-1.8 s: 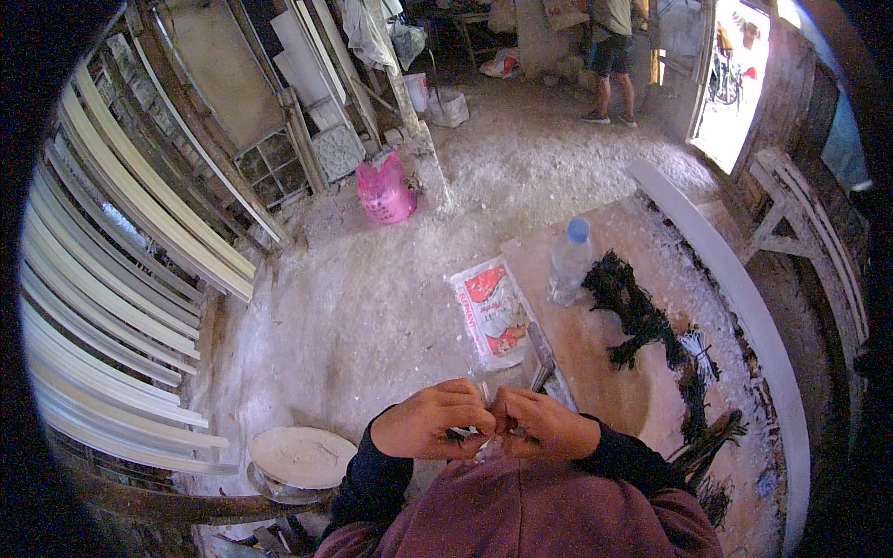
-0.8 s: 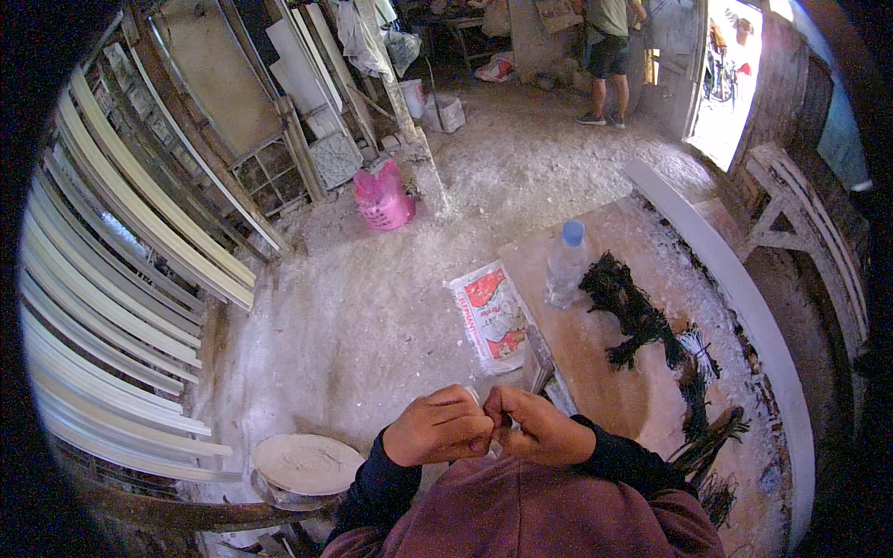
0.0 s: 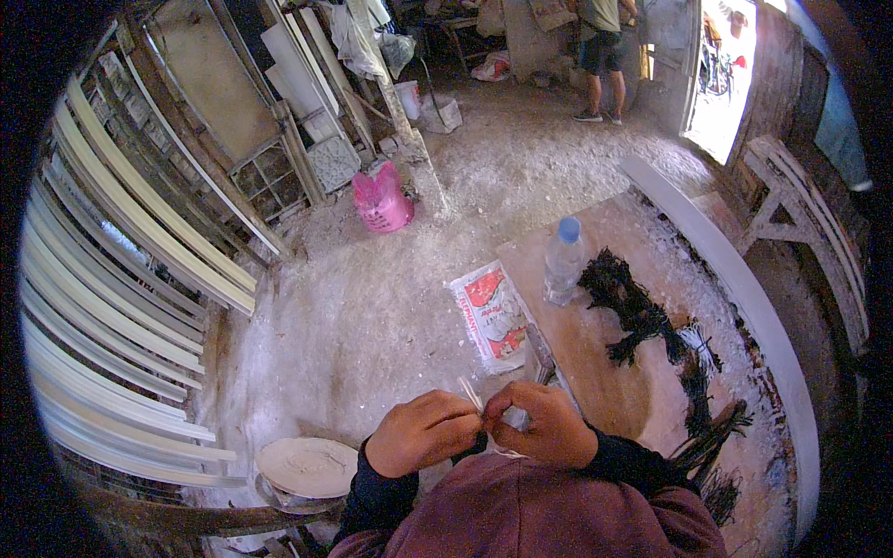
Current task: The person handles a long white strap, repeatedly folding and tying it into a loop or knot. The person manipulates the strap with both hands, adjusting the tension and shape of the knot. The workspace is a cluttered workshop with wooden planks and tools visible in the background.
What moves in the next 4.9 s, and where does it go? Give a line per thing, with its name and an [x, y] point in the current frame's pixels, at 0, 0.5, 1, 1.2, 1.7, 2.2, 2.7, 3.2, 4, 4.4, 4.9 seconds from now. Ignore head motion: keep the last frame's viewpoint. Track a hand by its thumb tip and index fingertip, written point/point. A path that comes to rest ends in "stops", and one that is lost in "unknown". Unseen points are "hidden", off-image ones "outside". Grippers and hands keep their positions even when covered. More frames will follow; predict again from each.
long white strap: [479, 407] [480, 417] [488, 413] [492, 406] [487, 444] [488, 441] [490, 420] [501, 424] [500, 426] [504, 396] [489, 390]
left hand: [472, 439]/[480, 421] [465, 450]/[482, 432] [471, 448]/[491, 433] [480, 443]/[497, 427] [484, 455]/[493, 434] [482, 433]/[487, 421] [478, 438]/[483, 418] [491, 423]/[491, 408] [489, 427]/[492, 411] [455, 424]/[451, 419] [404, 403]/[394, 399]
right hand: [491, 432]/[494, 420] [497, 439]/[495, 429] [500, 442]/[500, 423] [502, 438]/[502, 416] [494, 454]/[493, 430] [494, 427]/[492, 422] [500, 431]/[498, 414] [504, 408]/[507, 400] [511, 403]/[512, 395] [547, 361]/[543, 364] [570, 333]/[566, 335]

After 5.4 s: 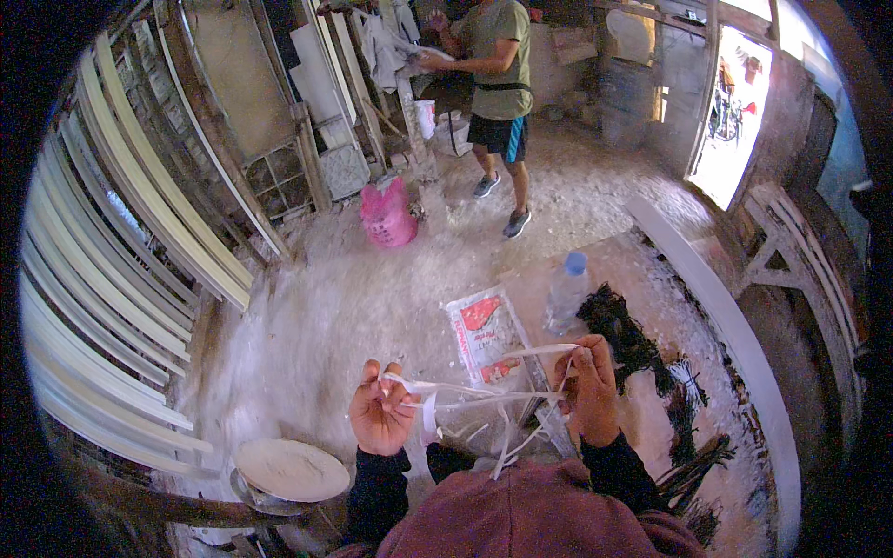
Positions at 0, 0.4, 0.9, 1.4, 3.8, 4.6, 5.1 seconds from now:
long white strap: [491, 396] [463, 391] [458, 396] [457, 407] [548, 359] [469, 366] [487, 344]
left hand: [376, 387]/[371, 380] [317, 389]/[291, 366] [245, 409]/[232, 397] [448, 407]/[449, 379] [175, 320]/[175, 311] [446, 318]/[459, 318] [254, 349]/[278, 357]
right hand: [581, 350]/[576, 351] [556, 359]/[556, 353] [550, 345]/[549, 341] [462, 375]/[459, 369] [812, 287]/[814, 294] [509, 402]/[496, 353] [708, 248]/[697, 229]

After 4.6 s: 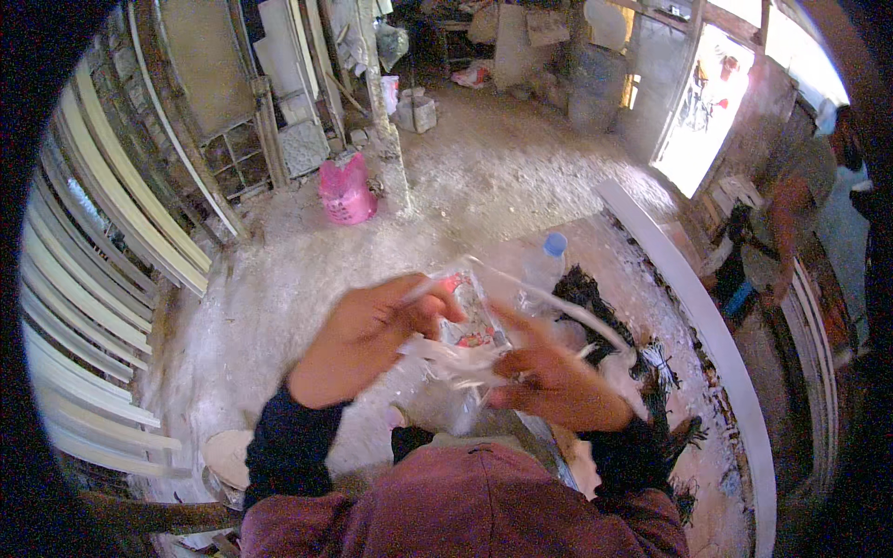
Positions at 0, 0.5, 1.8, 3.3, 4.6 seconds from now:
long white strap: [458, 360] [479, 338] [501, 350] [515, 361] [472, 379]
left hand: [435, 310]/[446, 309] [217, 349]/[244, 355] [417, 373]/[431, 379] [350, 361]/[347, 360] [459, 384]/[462, 385]
right hand: [499, 395]/[483, 344] [697, 241]/[686, 221] [541, 368]/[531, 338] [593, 359]/[585, 362] [467, 391]/[469, 390]

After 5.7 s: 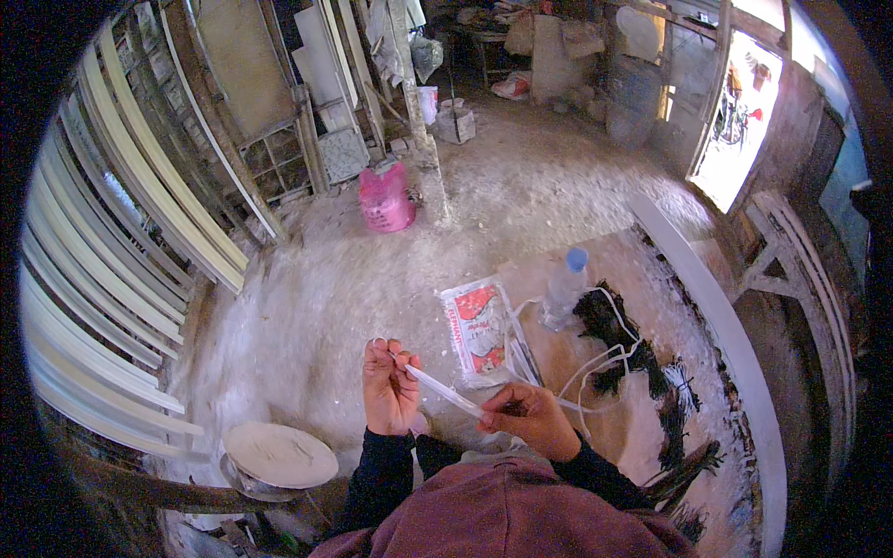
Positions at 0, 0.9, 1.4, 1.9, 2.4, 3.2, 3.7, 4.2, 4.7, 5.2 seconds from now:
long white strap: [469, 407] [470, 400] [474, 400] [461, 393] [463, 395] [459, 392] [462, 387] [486, 373] [475, 374] [474, 382]
left hand: [379, 354]/[382, 348] [379, 366]/[388, 365] [374, 370]/[373, 373] [370, 367]/[364, 340] [358, 353]/[360, 324] [353, 335]/[347, 331] [358, 327]/[342, 305] [484, 382]/[495, 378] [481, 382]/[483, 378] [472, 378]/[476, 380]
right hand: [488, 419]/[486, 415] [490, 415]/[494, 406] [498, 409]/[500, 405] [493, 407]/[493, 402] [484, 406]/[486, 408] [484, 405]/[478, 394] [488, 400]/[484, 402] [507, 386]/[500, 390] [494, 393]/[488, 392] [490, 396]/[485, 402]

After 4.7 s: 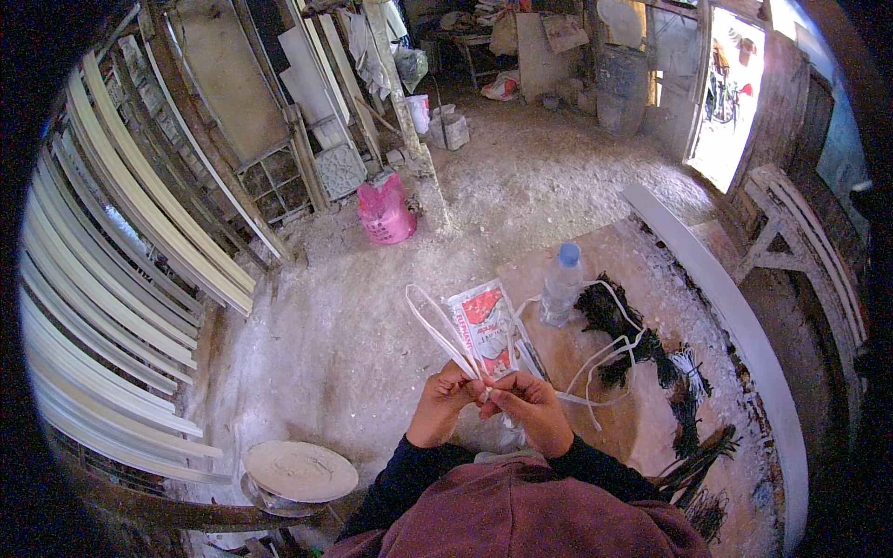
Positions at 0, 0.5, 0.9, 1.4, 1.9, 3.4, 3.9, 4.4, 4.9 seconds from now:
long white strap: [476, 377] [475, 384] [474, 388] [505, 414] [492, 397] [459, 400] [455, 408] [456, 403] [510, 412]
left hand: [481, 383]/[484, 380] [472, 380]/[477, 382] [458, 375]/[466, 374] [455, 388]/[459, 369] [490, 406]/[488, 389] [280, 320]/[282, 317] [274, 332]/[278, 334] [306, 338]/[310, 340] [497, 412]/[499, 372]
right hand: [495, 393]/[490, 394] [491, 397]/[488, 403] [491, 401]/[486, 407] [493, 396]/[494, 403] [495, 396]/[497, 399] [488, 413]/[492, 424] [490, 419]/[496, 424] [494, 415]/[499, 426] [504, 403]/[507, 416]

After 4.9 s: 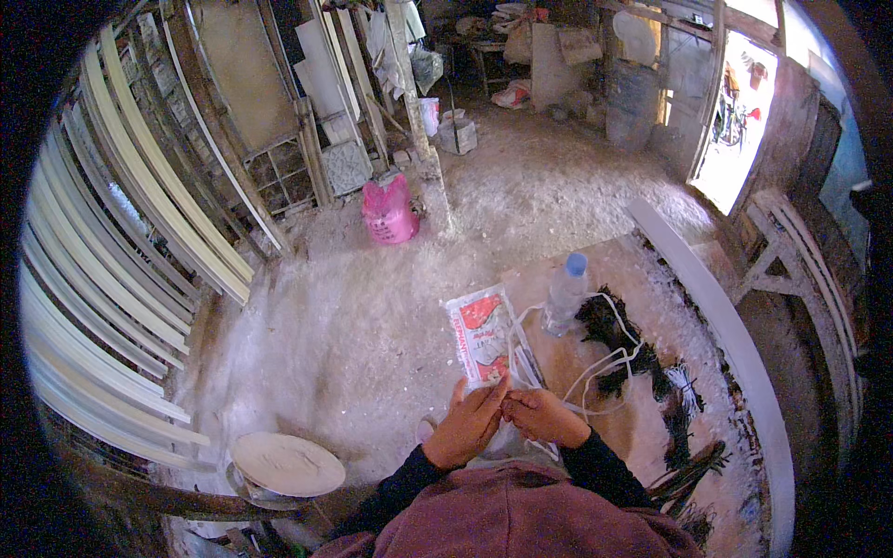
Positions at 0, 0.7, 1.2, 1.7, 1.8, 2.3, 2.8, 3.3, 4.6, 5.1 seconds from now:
long white strap: [509, 416] [502, 415] [504, 411] [508, 393] [511, 395] [502, 372] [452, 394] [430, 402] [475, 348] [468, 358]
left hand: [497, 415]/[501, 376] [486, 401]/[496, 392] [489, 399]/[495, 389] [507, 405]/[505, 405] [511, 406]/[510, 404] [499, 375]/[507, 361] [360, 315]/[372, 323] [271, 316]/[280, 318] [303, 313]/[305, 315] [309, 311]/[313, 312]
right hand: [504, 407]/[506, 420] [518, 405]/[504, 421] [507, 406]/[506, 404] [509, 398]/[515, 390] [511, 400]/[513, 392] [500, 394]/[503, 345] [473, 414]/[480, 421] [477, 436]/[484, 427] [518, 353]/[527, 369] [526, 367]/[529, 382]

